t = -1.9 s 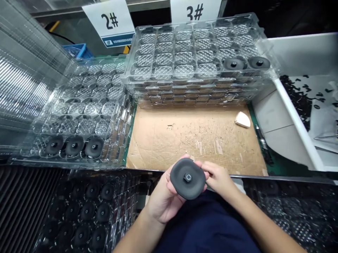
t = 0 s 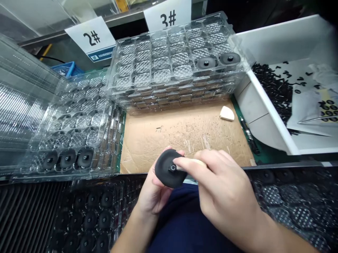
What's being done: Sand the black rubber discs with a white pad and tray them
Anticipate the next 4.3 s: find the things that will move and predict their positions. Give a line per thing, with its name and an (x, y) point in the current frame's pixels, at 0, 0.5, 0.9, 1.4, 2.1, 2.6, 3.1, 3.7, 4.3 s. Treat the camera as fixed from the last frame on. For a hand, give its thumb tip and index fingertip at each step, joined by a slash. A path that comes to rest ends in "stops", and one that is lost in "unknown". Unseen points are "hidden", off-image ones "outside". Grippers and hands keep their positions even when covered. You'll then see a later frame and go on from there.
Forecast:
black rubber disc: (172, 168) (165, 188) (146, 173) (150, 181) (172, 171) (178, 161) (176, 177) (154, 181) (160, 168)
white triangular sanding pad: (191, 164) (178, 164) (167, 163) (156, 163) (194, 152) (177, 179) (198, 171) (192, 153) (166, 160)
left hand: (163, 174)/(168, 150) (156, 169)/(165, 155) (126, 178)/(154, 156) (136, 188)/(162, 167) (159, 181)/(172, 154) (177, 172)/(177, 149) (162, 186)/(172, 154) (142, 192)/(158, 160) (149, 177)/(160, 155)
right hand: (195, 169)/(173, 167) (153, 174)/(141, 179) (183, 162)/(179, 161) (150, 165)/(143, 168) (194, 152)/(185, 149) (188, 177)/(174, 174) (201, 173)/(185, 168) (197, 152)/(191, 142) (174, 157)/(164, 155)

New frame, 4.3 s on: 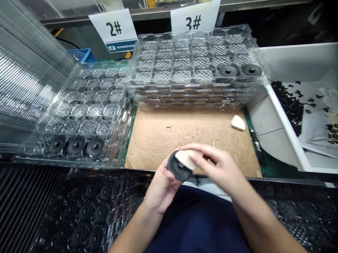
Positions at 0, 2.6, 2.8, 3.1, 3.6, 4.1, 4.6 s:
black rubber disc: (180, 166) (179, 186) (180, 182) (182, 176) (183, 169) (199, 184) (179, 173)
white triangular sanding pad: (187, 159) (186, 170) (193, 183) (204, 204) (196, 182) (200, 157) (199, 134)
left hand: (172, 173)/(178, 153) (173, 187)/(190, 165) unknown
right hand: (196, 157)/(185, 154) (189, 178)/(172, 185) (193, 184)/(174, 186) (214, 198)/(201, 198) (201, 176)/(188, 172) (221, 158)/(203, 153) (211, 150)/(208, 139)

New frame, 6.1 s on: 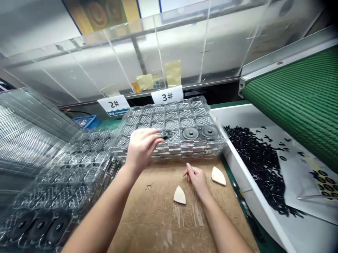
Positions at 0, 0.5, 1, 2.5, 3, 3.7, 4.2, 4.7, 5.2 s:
black rubber disc: (163, 137) (174, 136) stops
white triangular sanding pad: (180, 195) (180, 195) (180, 195) (180, 195) (180, 195) (180, 195) (180, 197) (174, 223) outside
black rubber disc: hidden hidden hidden hidden (301, 7) outside (114, 251) (118, 251) (142, 251)
left hand: (162, 140)/(162, 141) (143, 177)/(143, 162) (129, 216)/(127, 201) unknown
right hand: (185, 165)/(185, 172) (183, 165)/(183, 171) (184, 167)/(184, 169) outside (278, 47)/outside outside (176, 201)/(181, 191) (175, 223)/(176, 213) outside

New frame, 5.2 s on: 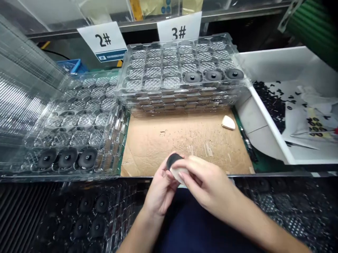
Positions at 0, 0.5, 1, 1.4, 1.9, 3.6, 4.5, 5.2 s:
white triangular sanding pad: (179, 175) (200, 147) (217, 177) (223, 180) (172, 181) (193, 156) (180, 166) (207, 167)
black rubber disc: (174, 162) (196, 163) (202, 162) (205, 169) hidden (187, 176) (186, 156) (182, 171)
left hand: (176, 167)/(178, 154) (206, 166)/(198, 149) (211, 168)/(199, 147) (205, 179)/(198, 153) unknown
right hand: (178, 164)/(167, 164) (212, 160)/(198, 155) (211, 166)/(199, 166) (220, 178)/(208, 177) (189, 172)/(172, 177) (200, 157)/(187, 154) (193, 170)/(177, 162) (211, 163)/(204, 158)

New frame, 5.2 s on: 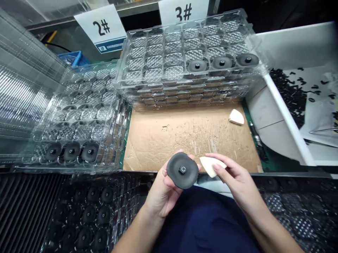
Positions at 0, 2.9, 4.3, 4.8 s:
white triangular sanding pad: (211, 166) (176, 147) (188, 172) (230, 167)
black rubber disc: (183, 170) (179, 168) (196, 180) (189, 185)
left hand: (175, 179)/(184, 153) (171, 177)/(177, 153) (188, 187)/(195, 163) (177, 194)/(192, 164)
right hand: (215, 162)/(208, 155) (187, 150)/(174, 154) (213, 165)/(192, 165) (225, 169)/(217, 158)

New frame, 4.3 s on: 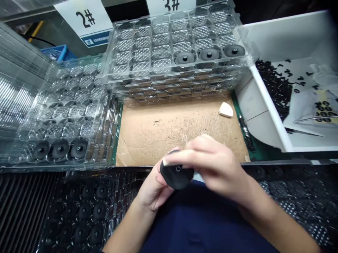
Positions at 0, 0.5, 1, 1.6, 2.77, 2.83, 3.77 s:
white triangular sanding pad: (169, 162) (213, 157) (162, 166) (212, 148) (153, 185) (149, 169) (139, 183)
black rubber disc: (177, 170) (169, 174) (166, 170) (161, 165) (169, 182) (170, 183) (161, 168)
left hand: (168, 176)/(179, 154) (155, 182)/(175, 154) unknown
right hand: (193, 155)/(173, 156) (208, 159)/(202, 150) (178, 176)/(163, 166) (209, 151)/(201, 137) (161, 182)/(145, 189) (172, 161)/(155, 164) (151, 181)/(139, 183)

